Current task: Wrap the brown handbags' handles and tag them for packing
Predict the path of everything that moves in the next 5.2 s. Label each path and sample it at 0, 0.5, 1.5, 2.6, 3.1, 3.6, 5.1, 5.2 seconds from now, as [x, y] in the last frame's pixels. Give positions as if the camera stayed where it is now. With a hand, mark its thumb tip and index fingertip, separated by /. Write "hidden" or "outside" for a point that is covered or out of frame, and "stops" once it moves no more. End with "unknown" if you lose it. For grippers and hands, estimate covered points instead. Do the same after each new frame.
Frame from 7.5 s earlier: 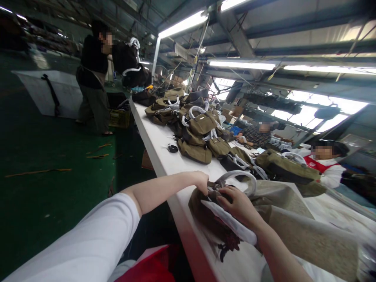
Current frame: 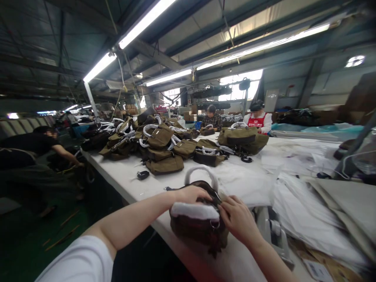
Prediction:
brown handbag with white-wrapped handles: [197, 219] [191, 221] [194, 221] [201, 226] [197, 224] [186, 216] outside outside
left hand: [203, 206]/[212, 203] [174, 225]/[180, 211] [192, 188]/[195, 194] [229, 211]/[224, 215] [213, 205]/[208, 210] [168, 197]/[163, 202] outside outside
right hand: [221, 206]/[222, 214] [206, 234]/[204, 222] [228, 202]/[230, 208] [231, 208]/[230, 209] [235, 206]/[234, 207] [224, 202]/[225, 204] outside outside

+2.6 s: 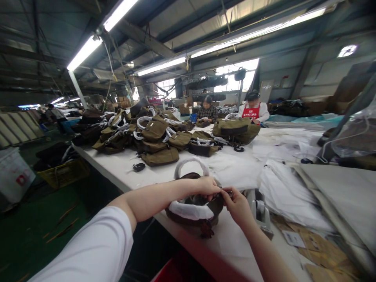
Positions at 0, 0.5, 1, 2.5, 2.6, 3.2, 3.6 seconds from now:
brown handbag with white-wrapped handles: [194, 208] [191, 206] [181, 200] outside outside outside outside
left hand: [220, 193]/[215, 197] [205, 189]/[201, 193] [163, 184]/[158, 188] outside outside outside outside
right hand: [221, 190]/[221, 192] [225, 188]/[225, 190] [215, 185]/[217, 188] [202, 261]/[201, 267] [209, 275]/[208, 276] outside outside

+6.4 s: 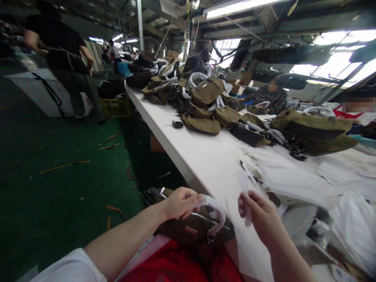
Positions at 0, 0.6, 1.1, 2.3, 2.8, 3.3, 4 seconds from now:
brown handbag with white-wrapped handles: [191, 223] [184, 224] [194, 235] [189, 238] [190, 238] [186, 234] [222, 212]
white wrapping strip: [250, 231] [204, 205] [216, 224] [214, 224] [221, 230] [224, 231] [211, 145]
left hand: [202, 195]/[197, 211] [206, 197]/[202, 211] [219, 215]/[221, 228] [211, 220]/[204, 229] [209, 221]/[219, 225] [217, 233]/[218, 232] [230, 166]/[240, 163]
right hand: [240, 196]/[238, 203] [205, 224]/[203, 229] [232, 243]/[231, 234] [217, 214]/[217, 224] [237, 225]/[232, 231] [216, 228]/[205, 227] [266, 259]/[258, 240]

